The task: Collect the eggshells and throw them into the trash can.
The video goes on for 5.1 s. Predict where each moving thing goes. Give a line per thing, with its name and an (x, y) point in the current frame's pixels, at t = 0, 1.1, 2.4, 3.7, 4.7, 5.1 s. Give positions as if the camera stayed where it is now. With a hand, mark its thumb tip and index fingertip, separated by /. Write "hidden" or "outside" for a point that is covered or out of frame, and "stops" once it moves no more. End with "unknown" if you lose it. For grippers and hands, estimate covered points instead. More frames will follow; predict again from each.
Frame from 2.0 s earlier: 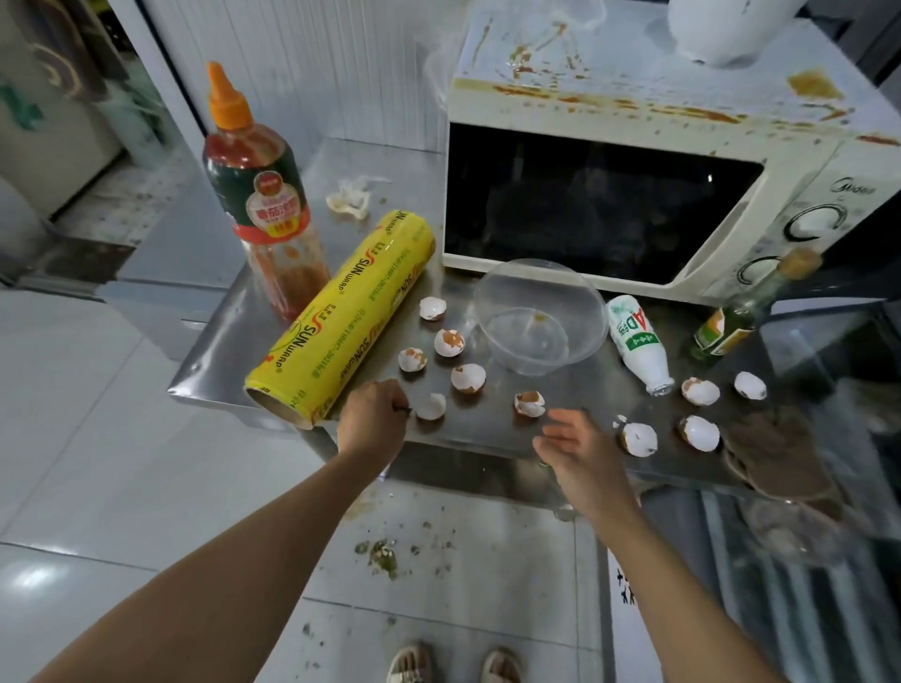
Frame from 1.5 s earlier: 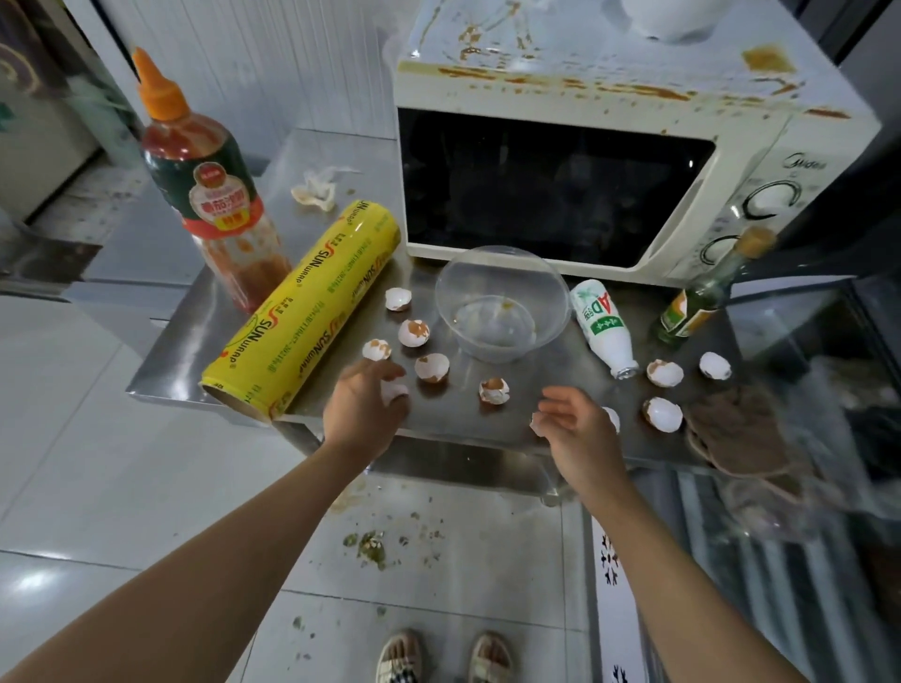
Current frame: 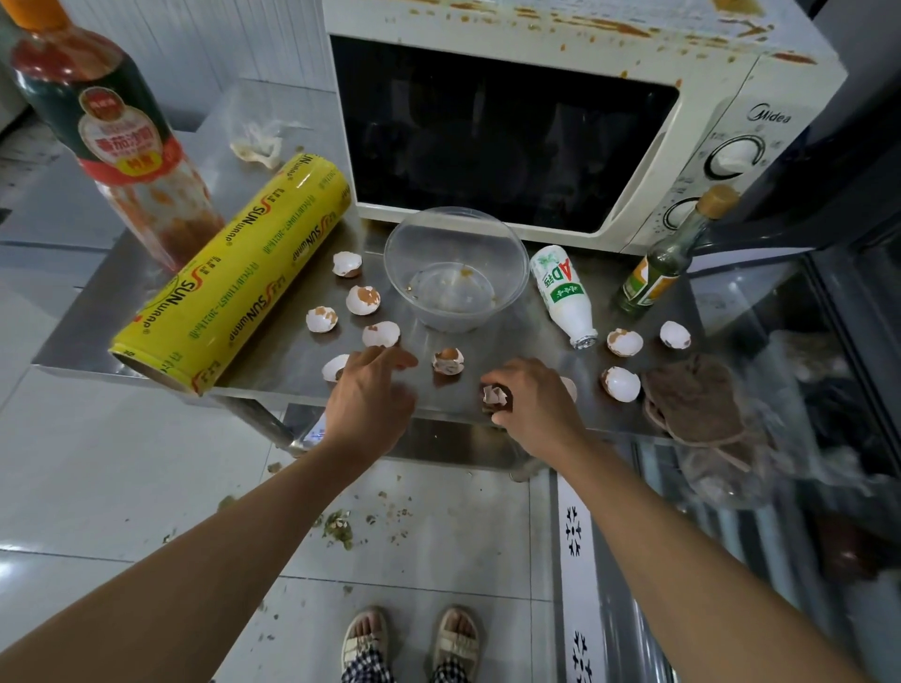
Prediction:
brown eggshell half: (496, 397) (447, 361) (447, 362) (446, 365) (344, 361) (380, 332)
left hand: (408, 384)/(414, 355) (437, 375)/(432, 335) (453, 375)/(442, 331) (456, 375)/(445, 348) (360, 370)/(342, 341) (394, 343)/(381, 318)
right hand: (490, 415)/(483, 382) (508, 366)/(512, 333) (546, 366)/(543, 364) (481, 348)/(478, 345) (434, 368)/(433, 370) (443, 355)/(440, 355)

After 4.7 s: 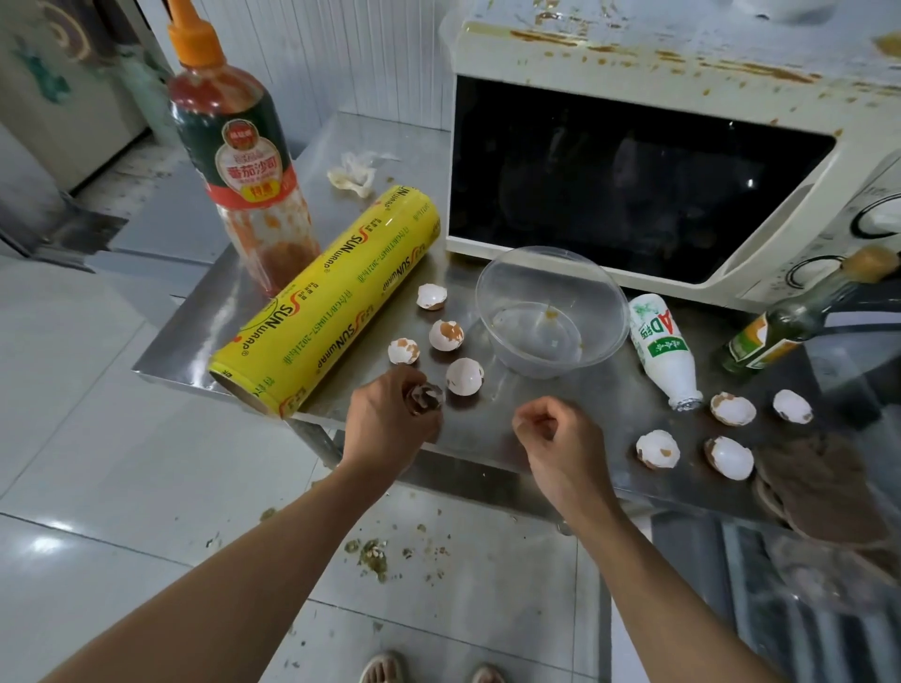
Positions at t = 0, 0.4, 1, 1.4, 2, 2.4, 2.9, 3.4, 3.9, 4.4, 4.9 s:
brown eggshell half: (425, 399) (464, 372) (470, 376) (461, 376) (401, 342) (407, 345) (442, 334) (449, 334) (433, 288) (442, 297) (439, 296)
left hand: (440, 410)/(424, 377) (478, 385)/(465, 357) (485, 397)/(469, 348) (477, 393)/(462, 353) (414, 355)/(399, 319) (417, 353)/(404, 323) (455, 344)/(438, 313) (465, 343)/(448, 316) (441, 300)/(431, 281) (445, 307)/(436, 287) (453, 309)/(442, 284)
right hand: (520, 417)/(519, 419) (530, 404)/(529, 405) (538, 411)/(537, 410) (527, 410)/(526, 409) (491, 385)/(492, 387) (490, 385)/(490, 385) (494, 394)/(495, 394) (494, 394)/(495, 395) (478, 387)/(477, 385) stops

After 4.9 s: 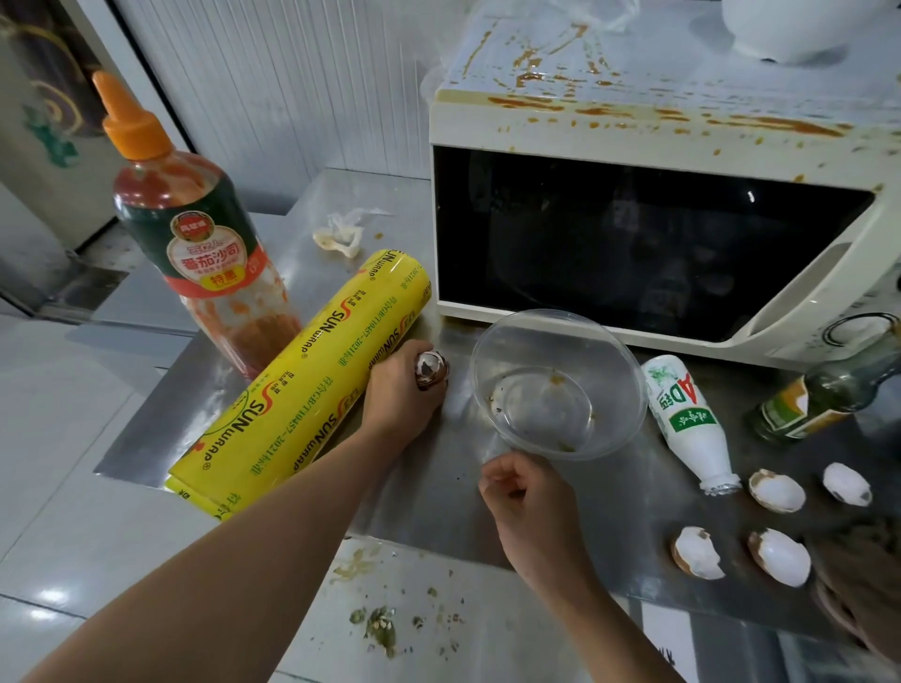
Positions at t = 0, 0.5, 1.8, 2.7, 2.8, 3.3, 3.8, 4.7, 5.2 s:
brown eggshell half: (431, 368) (437, 366) (548, 511) (604, 506) (601, 505) (617, 499) (639, 486) (641, 486) (650, 484)
large eggshell half: (780, 558) (780, 558) (780, 558) (755, 551) (725, 550) (761, 539) (790, 486) (757, 481) (882, 465)
left hand: (447, 381)/(434, 353) (462, 388)/(437, 346) (580, 547)/(563, 486) (628, 535)/(611, 478) (624, 533)/(608, 476) (646, 528)/(625, 472) (667, 511)/(649, 459) (668, 513)/(650, 459) (676, 514)/(662, 462)
right hand: (481, 479)/(478, 477) (485, 481)/(481, 480) (715, 597)/(731, 593) (720, 551)/(746, 523) (690, 553)/(713, 524) (731, 537)/(756, 513) (763, 489)/(788, 457) (746, 497)/(757, 460) (848, 474)/(871, 461)

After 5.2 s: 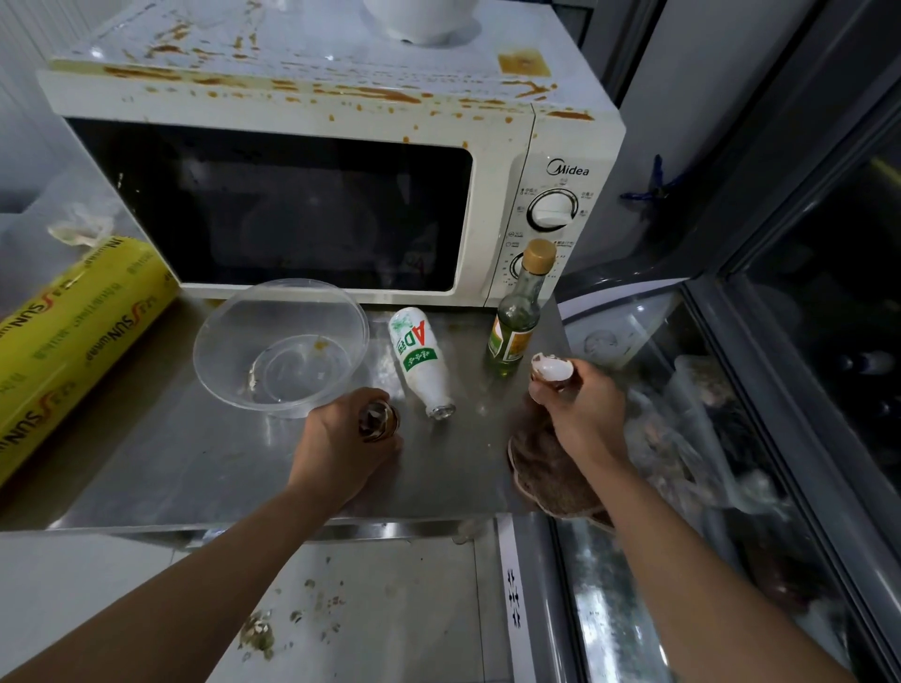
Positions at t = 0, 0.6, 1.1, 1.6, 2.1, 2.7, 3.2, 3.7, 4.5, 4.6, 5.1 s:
brown eggshell half: (376, 420) (378, 418) (378, 419) (373, 419) (383, 418) (382, 428) (319, 483) outside hidden hidden hidden
large eggshell half: (552, 369) (551, 379) (546, 382) (520, 382) (521, 378) (527, 378) (488, 443) outside hidden hidden hidden
left hand: (398, 440)/(387, 399) (399, 441)/(392, 404) (399, 442)/(392, 405) (395, 443)/(387, 405) (404, 442)/(395, 401) (400, 450)/(391, 411) (352, 513)/(339, 456) outside unknown
right hand: (529, 381)/(548, 368) (531, 392)/(546, 372) (528, 399)/(548, 362) (524, 399)/(524, 357) (519, 396)/(523, 365) (516, 402)/(524, 365) (470, 467)/(487, 424) outside unknown

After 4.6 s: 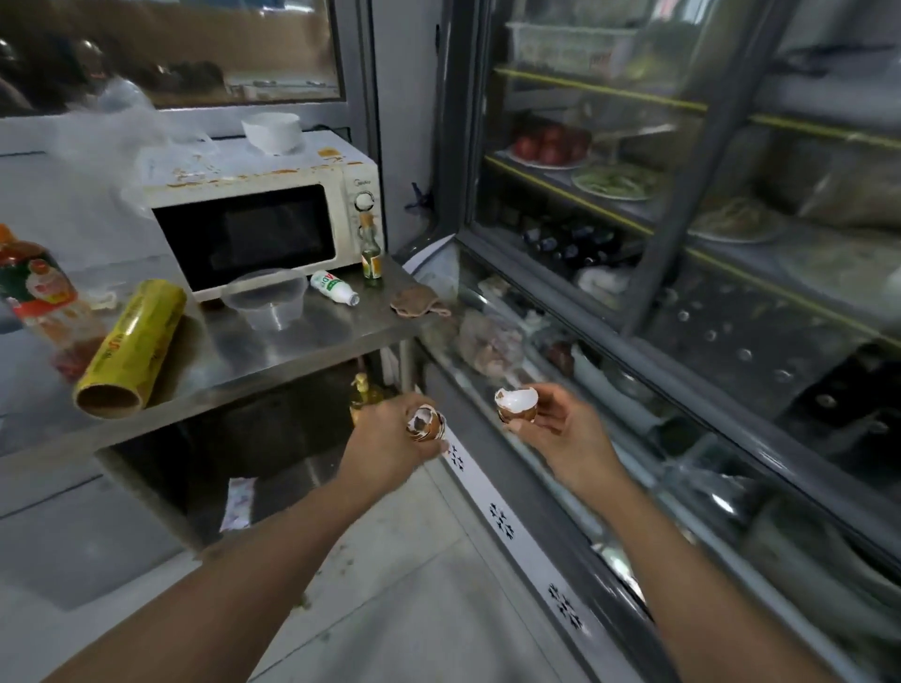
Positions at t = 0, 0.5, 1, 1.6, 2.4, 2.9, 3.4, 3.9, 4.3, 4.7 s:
brown eggshell half: (425, 423) (609, 532) outside hidden hidden hidden hidden hidden hidden outside
large eggshell half: (515, 403) (777, 603) hidden hidden hidden hidden hidden hidden hidden hidden
left hand: (445, 446)/(438, 412) (632, 591)/(638, 546) outside unknown
right hand: (503, 428)/(513, 394) (747, 628)/(780, 589) unknown

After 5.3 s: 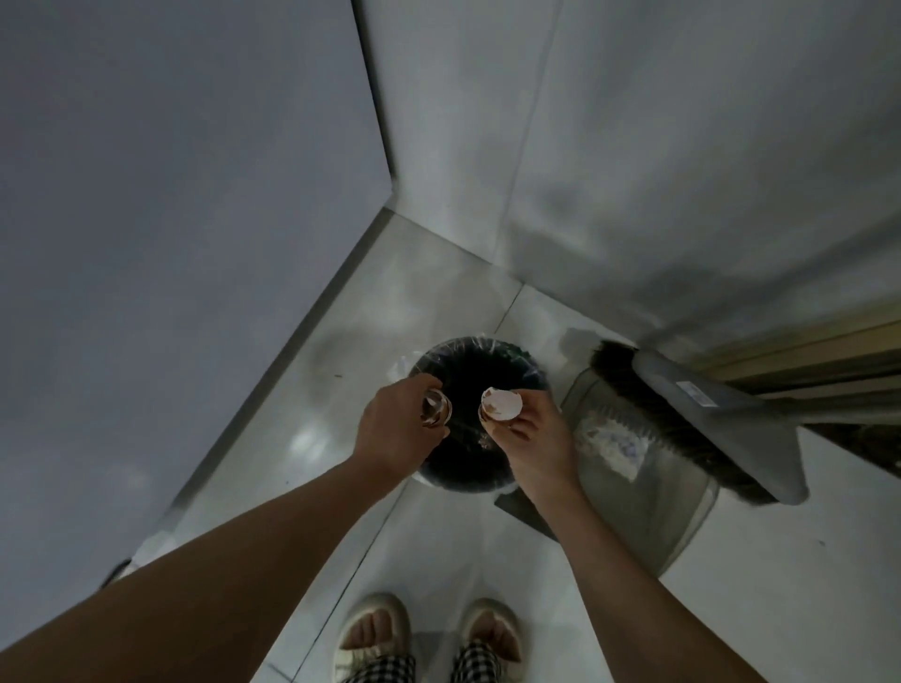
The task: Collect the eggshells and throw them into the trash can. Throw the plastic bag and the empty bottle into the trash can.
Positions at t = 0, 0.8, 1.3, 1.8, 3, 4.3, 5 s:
brown eggshell half: (435, 407) (455, 427) (455, 427) (455, 427) hidden hidden hidden
large eggshell half: (501, 404) (480, 417) (480, 417) (480, 417) hidden hidden hidden
left hand: (449, 431)/(440, 383) (453, 422)/(451, 378) (435, 439)/(429, 357) unknown
right hand: (479, 425)/(499, 401) (476, 423)/(505, 387) (488, 461)/(525, 390) unknown

